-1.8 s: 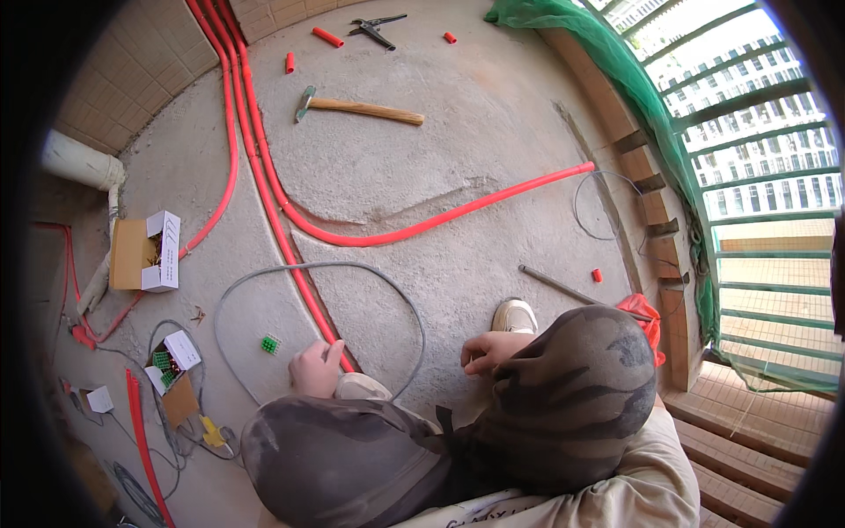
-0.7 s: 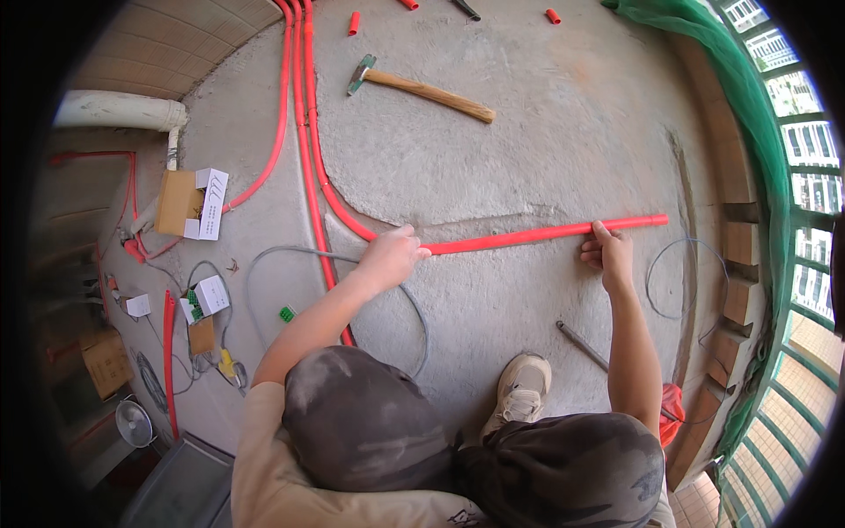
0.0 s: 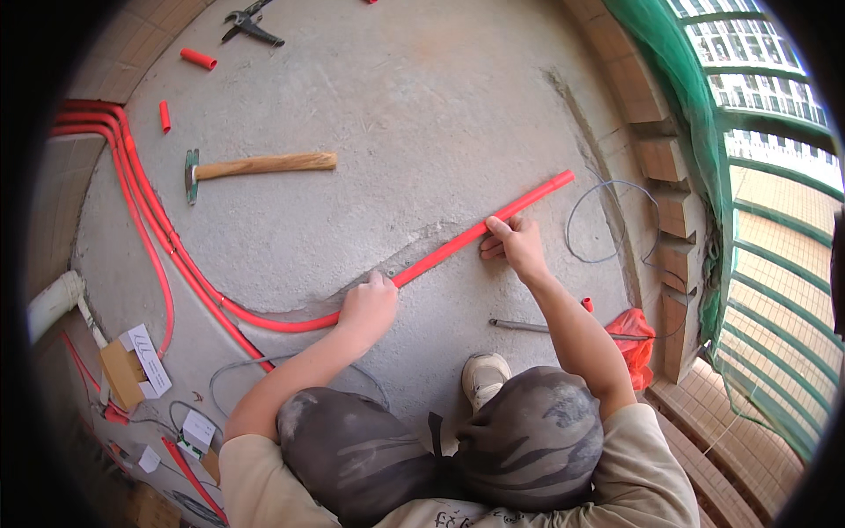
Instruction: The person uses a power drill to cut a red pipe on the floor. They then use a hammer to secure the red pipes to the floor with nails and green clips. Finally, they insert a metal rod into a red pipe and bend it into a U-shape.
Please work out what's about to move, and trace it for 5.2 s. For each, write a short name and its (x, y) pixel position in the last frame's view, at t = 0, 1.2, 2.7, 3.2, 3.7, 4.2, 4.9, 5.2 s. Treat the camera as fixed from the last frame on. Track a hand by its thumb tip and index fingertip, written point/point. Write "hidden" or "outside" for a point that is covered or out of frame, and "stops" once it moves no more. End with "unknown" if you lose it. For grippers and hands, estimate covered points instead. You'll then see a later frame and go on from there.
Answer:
long curved red conduit: (310, 325) (331, 311) (311, 308) (325, 261) (301, 325) stops
red PVC pipe length: hidden hidden hidden hidden hidden (195, 478) (193, 394) (296, 394)
left hand: (389, 295)/(386, 293) (403, 280)/(398, 282) (313, 372)/(310, 353) (334, 475)/(332, 473) (249, 462)/(252, 468) (244, 456)/(250, 465) (244, 453)/(251, 460) (268, 461)/(241, 471)
right hand: (493, 216)/(491, 228) (525, 193)/(522, 208) (521, 154)/(507, 170) (465, 210)/(470, 214) (155, 355)/(152, 346) (173, 423)/(161, 412) (122, 276)/(105, 269) (380, 290)/(393, 277)

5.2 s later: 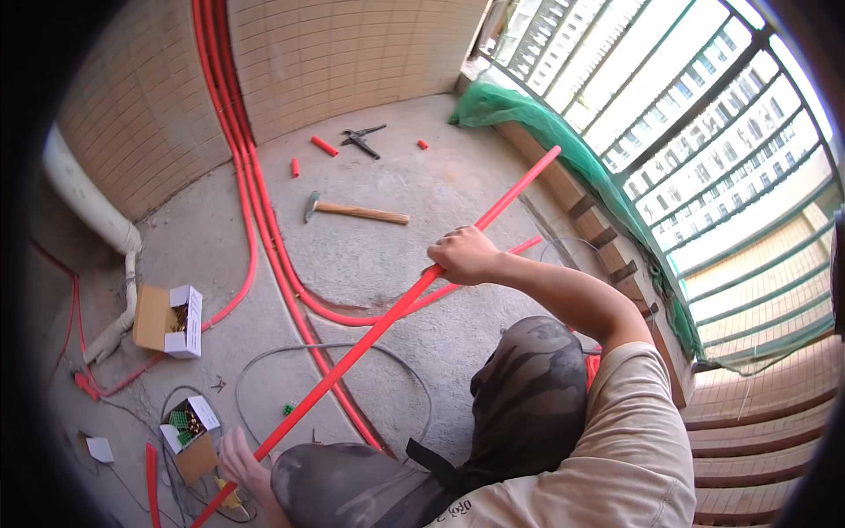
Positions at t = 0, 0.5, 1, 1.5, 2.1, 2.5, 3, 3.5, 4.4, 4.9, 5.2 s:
red PVC pipe length: (343, 366) (249, 343) (285, 374) (300, 382) (297, 404) (299, 402) (309, 401) (340, 422) (330, 378) (273, 375) (180, 342)
metal bending spring rod with pull wire: (551, 364) (551, 364) (563, 368) (571, 290) (543, 270) (544, 268) (532, 280) (541, 218) (459, 241) (432, 208) (458, 114)
left hand: (270, 450)/(237, 441) (236, 418)/(223, 425) (300, 383)/(282, 390) (315, 388)/(298, 394) (315, 409)/(298, 415) (315, 410)/(297, 413) (324, 409)/(307, 413) (354, 429)/(339, 436) (390, 363)/(355, 371) (332, 356)/(309, 363) (203, 318)/(204, 320)
right hand: (437, 273)/(445, 265) (517, 302)/(529, 279) (549, 372)/(554, 363) (578, 252)/(576, 259) (559, 243)/(555, 245) (560, 240)/(558, 243) (528, 276)/(540, 270) (545, 248)/(538, 235) (483, 245)/(477, 237) (474, 202)/(466, 192) (530, 115)/(522, 101)

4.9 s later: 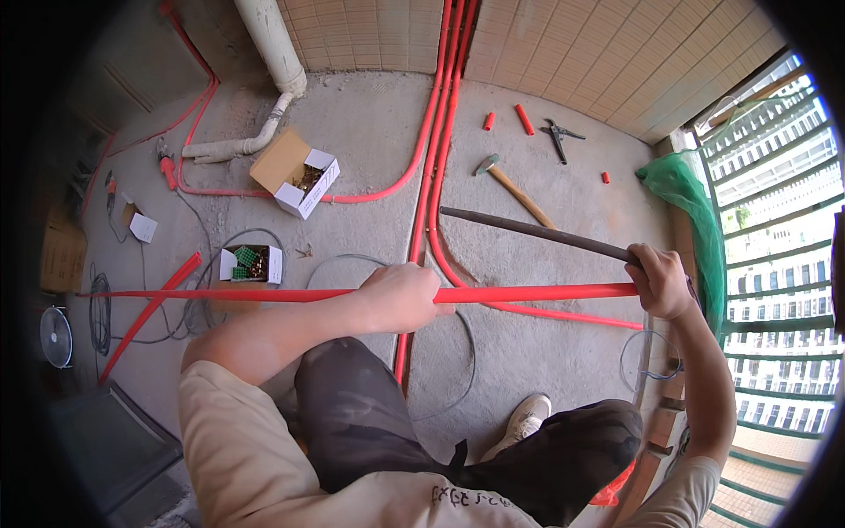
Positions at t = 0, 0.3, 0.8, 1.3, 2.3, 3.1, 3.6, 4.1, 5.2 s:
red PVC pipe length: (383, 294) (314, 218) (269, 214) (267, 146) (247, 261) (247, 263) (248, 273) (250, 279) (263, 279)
metal bending spring rod with pull wire: (601, 247) (668, 192) (669, 236) (634, 242) (676, 321) (669, 322) (669, 291) (655, 243) (613, 263)
left hand: (447, 311)/(418, 302) (357, 214)/(353, 215) (297, 208)/(284, 212) (298, 148)/(284, 147) (274, 252)/(251, 262) (277, 252)/(253, 262) (272, 266)/(251, 274) (277, 276)/(256, 283) (293, 274)/(270, 282)
right hand: (634, 267)/(635, 255) (717, 237)/(718, 221) (688, 284)/(691, 274) (682, 283)/(684, 256) (722, 381)/(722, 349) (714, 378)/(713, 348) (722, 336)/(714, 307) (721, 255)/(701, 227) (651, 270)/(653, 239)

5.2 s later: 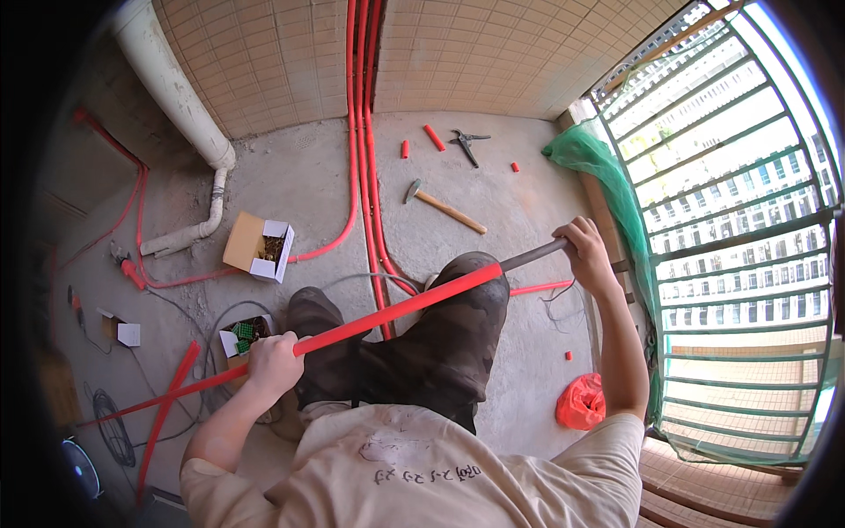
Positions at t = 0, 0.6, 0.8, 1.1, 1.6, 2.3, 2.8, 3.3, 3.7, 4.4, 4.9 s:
red PVC pipe length: (284, 354) (274, 352) (279, 351) (282, 357) (280, 356) (358, 272) (304, 309) (352, 334) (367, 351) (392, 344) (385, 352)
metal bending spring rod with pull wire: (522, 259) (498, 266) (510, 263) (507, 259) hidden hidden hidden hidden hidden hidden hidden
left hand: (305, 342)/(289, 353) (304, 336)/(289, 349) (305, 338)/(291, 349) (308, 341)/(293, 353) (310, 337)/(295, 349) (417, 207)/(418, 255) (331, 318)/(317, 326) (364, 336)/(348, 350) (370, 357)/(358, 369) (406, 345)/(387, 360) (412, 350)/(393, 365)
right hand: (552, 255)/(547, 234) (509, 285)/(507, 274) (527, 269)/(526, 263) (523, 250)/(519, 249) (497, 260)/(494, 255) (496, 233)/(519, 219) (520, 280)/(551, 281) (536, 321)/(559, 338) (534, 331)/(555, 351) (540, 353)/(549, 378) (511, 398)/(510, 405)

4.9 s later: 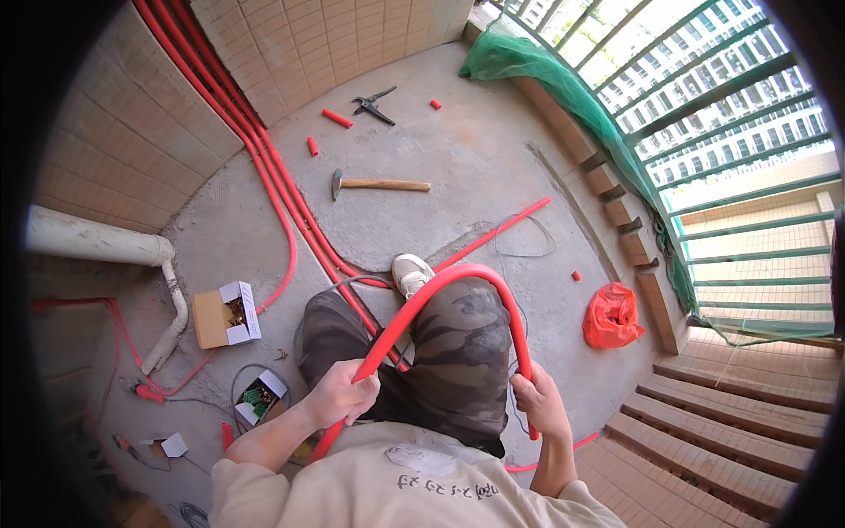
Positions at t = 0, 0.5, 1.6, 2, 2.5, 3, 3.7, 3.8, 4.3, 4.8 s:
red PVC pipe length: (357, 384) (366, 382) (419, 307) (418, 303) (416, 293) (420, 290) (422, 286) (420, 285) (415, 294) (349, 295)
left hand: (375, 379)/(368, 395) (383, 376)/(379, 386) (464, 284)/(465, 309) (467, 275)/(454, 309) (458, 266)/(448, 298) (456, 264)/(447, 295) (452, 257)/(444, 294) (452, 256)/(444, 294) (460, 265)/(451, 300) (407, 261)/(394, 291)
right hand: (513, 375)/(517, 380) (513, 375)/(510, 382) (508, 292)/(481, 318) (489, 276)/(457, 299) (482, 273)/(456, 295) (482, 270)/(458, 301) (484, 273)/(458, 298) (484, 273)/(458, 297) (485, 276)/(461, 309) (492, 280)/(482, 301)

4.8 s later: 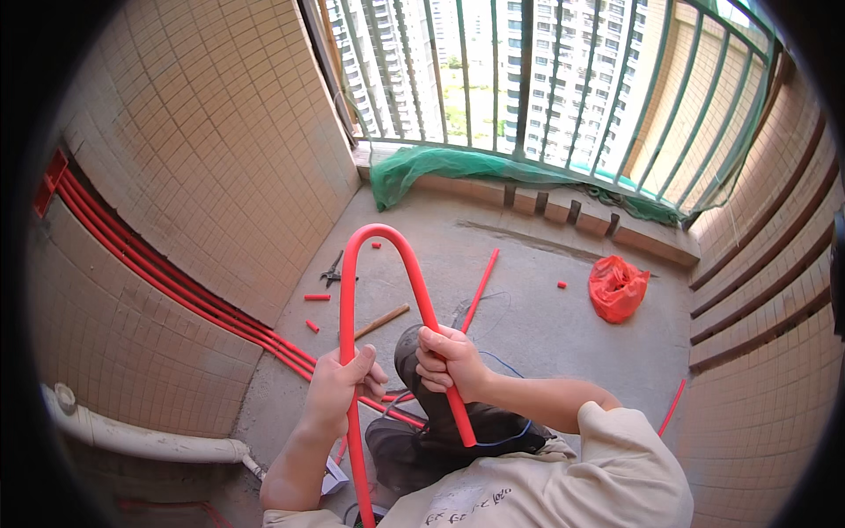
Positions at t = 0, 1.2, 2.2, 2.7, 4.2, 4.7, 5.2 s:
red PVC pipe length: (349, 380) (395, 444) (418, 369) (260, 356) (441, 344) (444, 377) (431, 388)
metal bending spring rod with pull wire: hidden hidden hidden (479, 384) (532, 340) stops
left hand: (366, 345)/(376, 368) (394, 449)/(396, 469) (419, 329)/(406, 339) (264, 352)/(257, 365) (450, 338)/(445, 337) (436, 370)/(438, 386) (409, 385)/(420, 414)
right hand: (426, 329)/(433, 345) (481, 332)/(482, 327) (525, 338)/(526, 341) (615, 365)/(618, 364) (531, 355)/(528, 354) (539, 336)/(539, 336) (534, 332)/(534, 332)

